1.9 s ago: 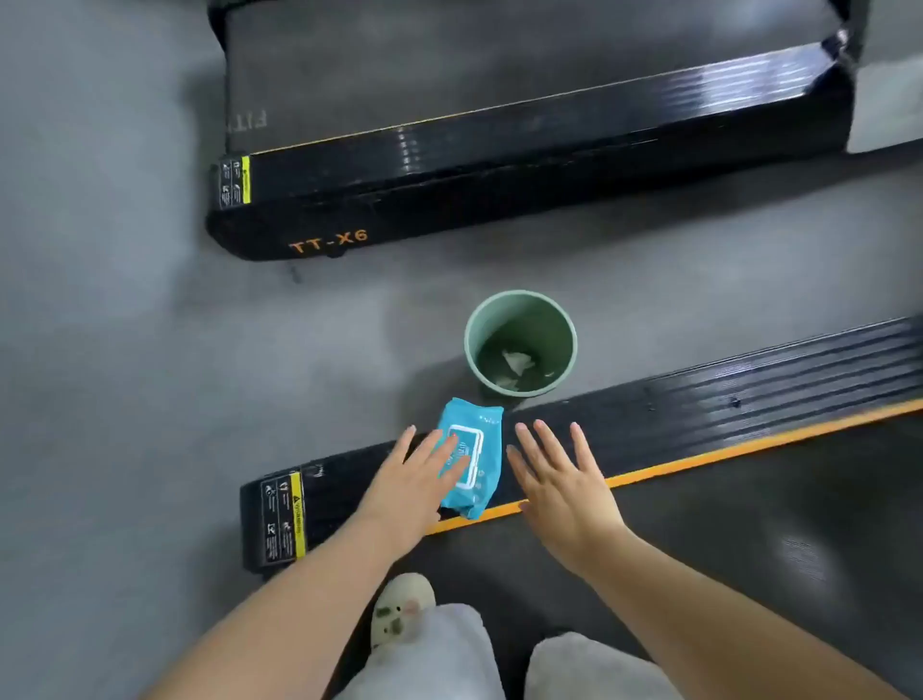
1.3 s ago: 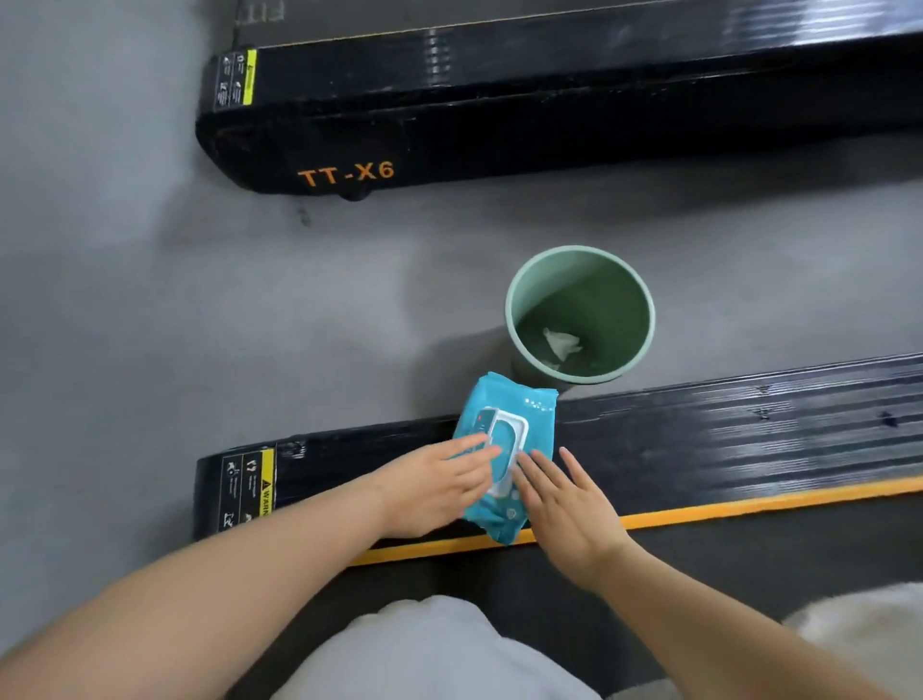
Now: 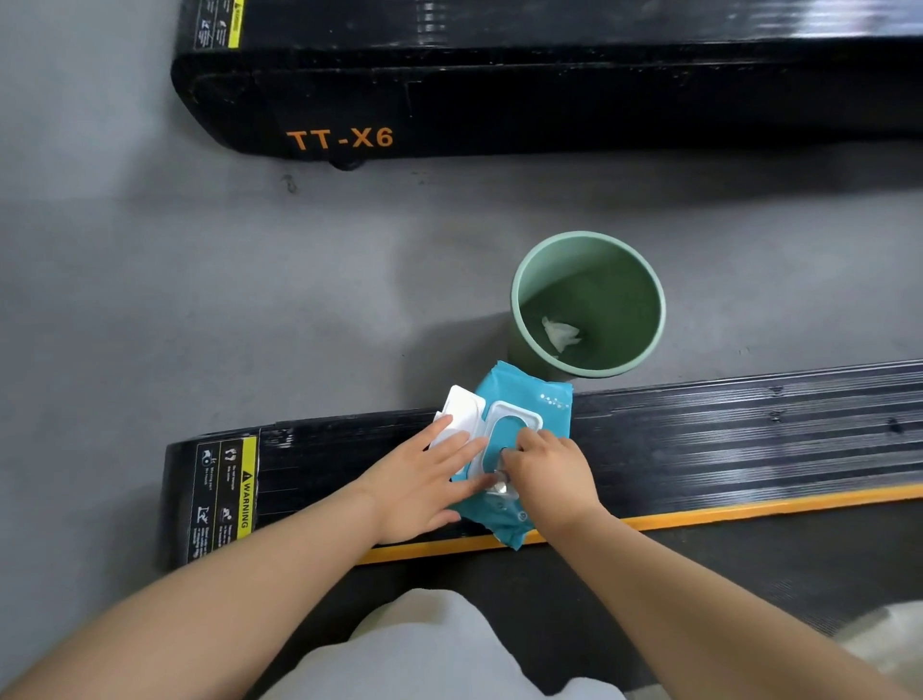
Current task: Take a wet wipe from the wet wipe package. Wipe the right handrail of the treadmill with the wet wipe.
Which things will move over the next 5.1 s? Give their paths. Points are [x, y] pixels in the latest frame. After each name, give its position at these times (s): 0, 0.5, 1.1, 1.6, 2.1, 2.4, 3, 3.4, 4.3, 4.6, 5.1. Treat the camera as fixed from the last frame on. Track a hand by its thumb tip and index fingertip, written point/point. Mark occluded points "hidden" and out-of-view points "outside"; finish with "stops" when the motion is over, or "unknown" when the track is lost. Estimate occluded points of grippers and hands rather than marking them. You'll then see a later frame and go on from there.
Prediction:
blue wet wipe package with flip lid: [513, 452] [515, 452] [513, 453] [515, 452] [514, 453] [514, 453] [511, 450] [534, 470] stops
white wet wipe: [499, 485] [502, 472] [507, 455] [523, 470] [559, 437] [573, 429] [580, 420] [623, 406] hidden hidden hidden
left hand: [468, 507]/[503, 462] [469, 505]/[501, 463] [473, 507]/[507, 466] [471, 508]/[506, 466] [430, 528]/[464, 499] [474, 503]/[502, 458] [492, 511]/[539, 480] [541, 450]/[542, 425] unknown
right hand: [508, 478]/[500, 448] [520, 486]/[516, 455] [521, 445]/[516, 427] [536, 473]/[541, 457] [583, 435]/[599, 442] [585, 435]/[601, 437] [598, 425]/[607, 422] [624, 426]/[646, 401] unknown

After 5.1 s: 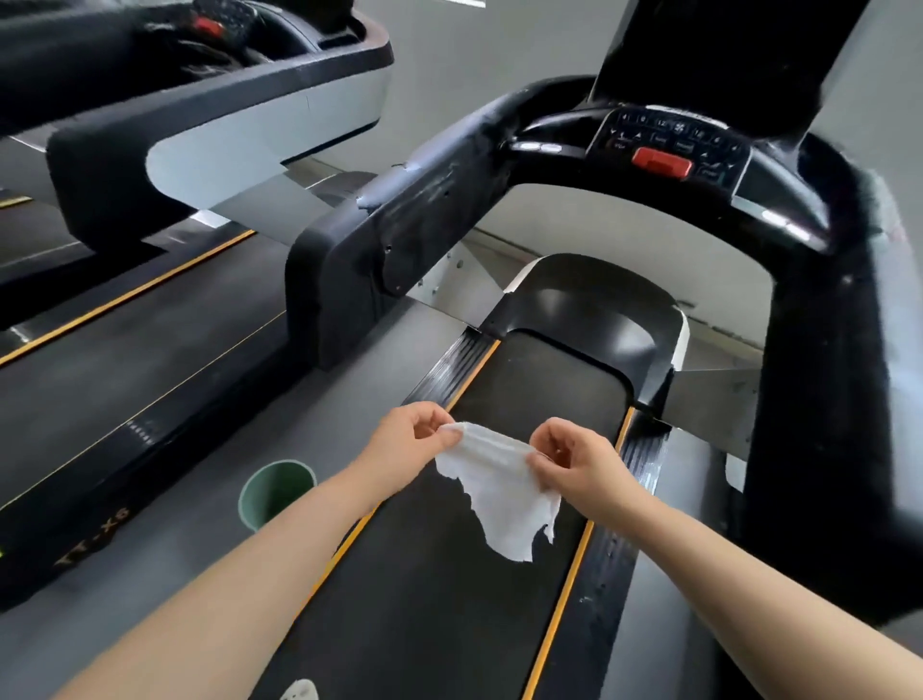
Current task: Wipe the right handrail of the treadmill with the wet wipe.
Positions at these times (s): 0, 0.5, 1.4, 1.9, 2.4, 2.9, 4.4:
white wet wipe: [502, 486] [577, 487] [758, 536] [817, 475] outside outside outside
left hand: [461, 424]/[459, 435] [527, 435]/[510, 434] [713, 541]/[708, 509] [786, 455]/[791, 438] [916, 408]/outside outside [918, 565]/[865, 489]
right hand: [527, 453]/[536, 463] [599, 452]/[603, 466] [805, 556]/[792, 483] [867, 465]/[844, 447] outside outside outside/[889, 419]

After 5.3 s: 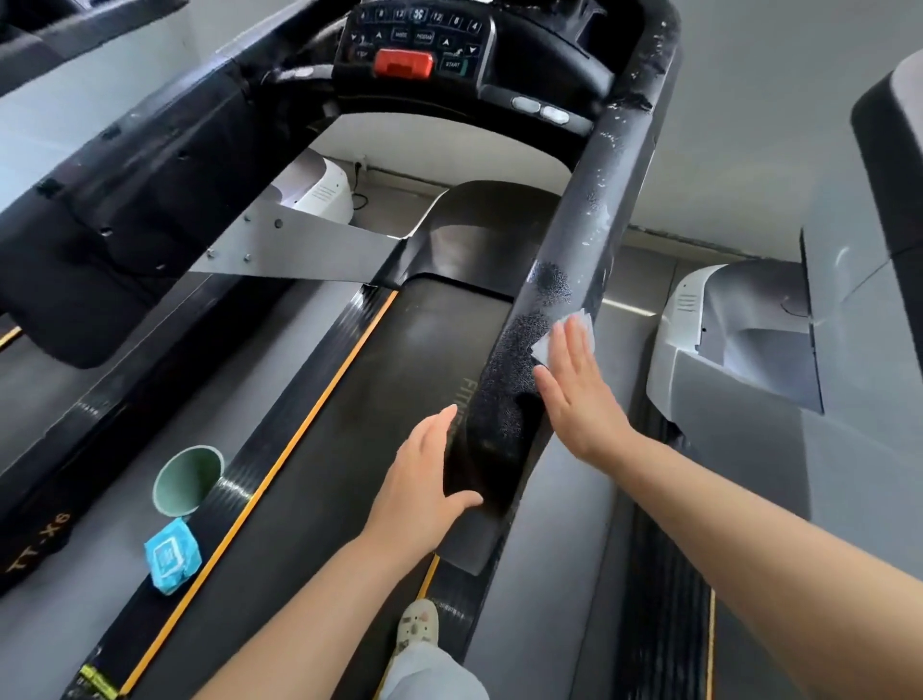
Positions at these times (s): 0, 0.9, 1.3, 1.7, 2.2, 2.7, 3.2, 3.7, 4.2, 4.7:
white wet wipe: [562, 342] [555, 328] [544, 417] [570, 396] [565, 401] [572, 393] [599, 291] [596, 306] [545, 470] [534, 491]
left hand: [486, 486]/[455, 396] [499, 482]/[474, 381] [499, 475]/[490, 366] [511, 486]/[515, 367] [483, 511]/[488, 395] [503, 491]/[509, 374] [508, 488]/[513, 369] [503, 491]/[517, 371] [490, 492]/[507, 375] [496, 494]/[512, 375]
right hand: [538, 363]/[562, 317] [528, 339]/[527, 319] [507, 430]/[561, 392] [527, 409]/[575, 376] [527, 423]/[570, 379] [526, 403]/[580, 362] [570, 285]/[601, 270] [571, 295]/[590, 286] [519, 478]/[555, 439] [503, 517]/[536, 465]

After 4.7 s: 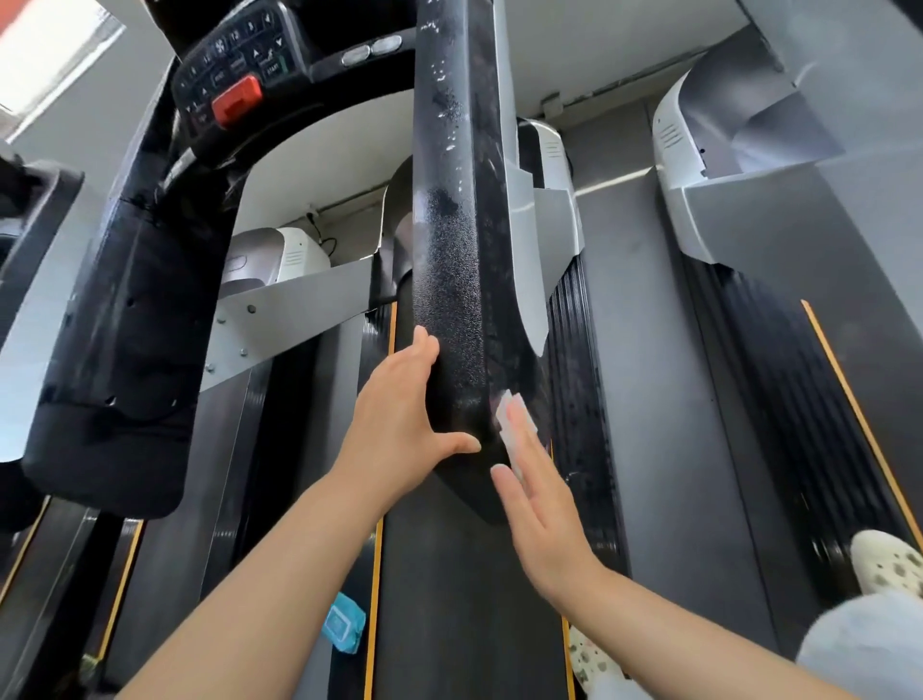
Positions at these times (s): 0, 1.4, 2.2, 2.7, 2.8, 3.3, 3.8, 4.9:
white wet wipe: [515, 424] [536, 426] [546, 370] [547, 364] [549, 411] [550, 418] [552, 466] [538, 504]
left hand: [482, 447]/[437, 323] [466, 402]/[442, 349] [493, 327]/[499, 302] [480, 333]/[499, 312] stops
right hand: [492, 468]/[509, 397] [518, 411]/[537, 381] [546, 364]/[545, 354] [548, 356]/[546, 354] [546, 409]/[550, 393] [549, 410]/[553, 398] [544, 458]/[552, 443] [545, 497]/[529, 478]

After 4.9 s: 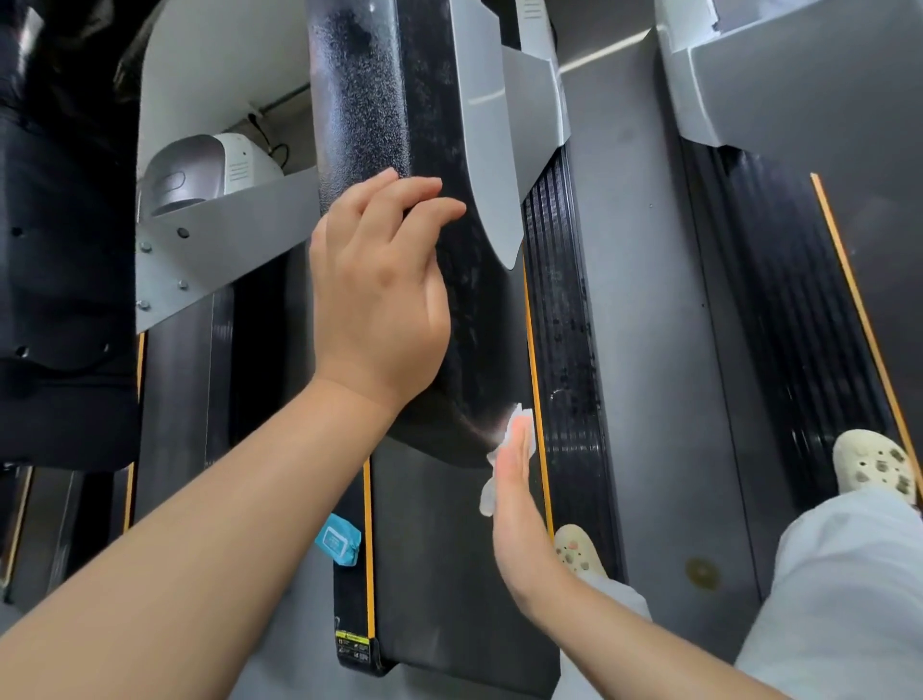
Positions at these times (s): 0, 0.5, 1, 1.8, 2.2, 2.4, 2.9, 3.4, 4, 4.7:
white wet wipe: [509, 453] [491, 464] [476, 452] [464, 312] [452, 318] [428, 222] [440, 223] [374, 293] [369, 395] [413, 394]
left hand: [411, 239]/[446, 201] [414, 237]/[447, 202] [412, 242]/[445, 203] [373, 225]/[396, 189] [370, 225]/[393, 189] [362, 220]/[372, 177] [340, 227]/[350, 182] [376, 408]/[339, 373] [459, 457]/[403, 429] [510, 475]/[443, 454]
right hand: [513, 456]/[502, 417] [498, 467]/[522, 413] [464, 470]/[483, 394] [439, 355]/[459, 281] [433, 368]/[443, 292] [402, 272]/[419, 198] [403, 276]/[434, 201] [369, 381]/[354, 281] [436, 457]/[397, 407] [492, 418]/[424, 394]

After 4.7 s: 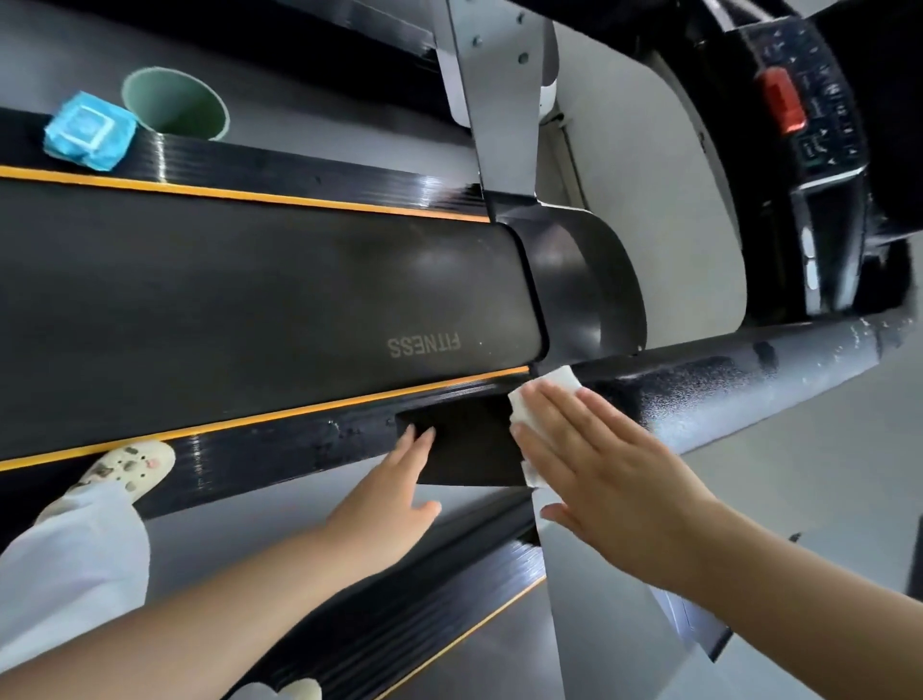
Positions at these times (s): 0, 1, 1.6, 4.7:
white wet wipe: [542, 414] [409, 435] [408, 451] [425, 470]
left hand: [438, 490]/[436, 411] [373, 490]/[376, 425] [362, 480]/[366, 422] [370, 512]/[411, 477]
right hand: [544, 498]/[535, 419] [395, 493]/[376, 424] [407, 511]/[376, 451] [499, 548]/[477, 480]

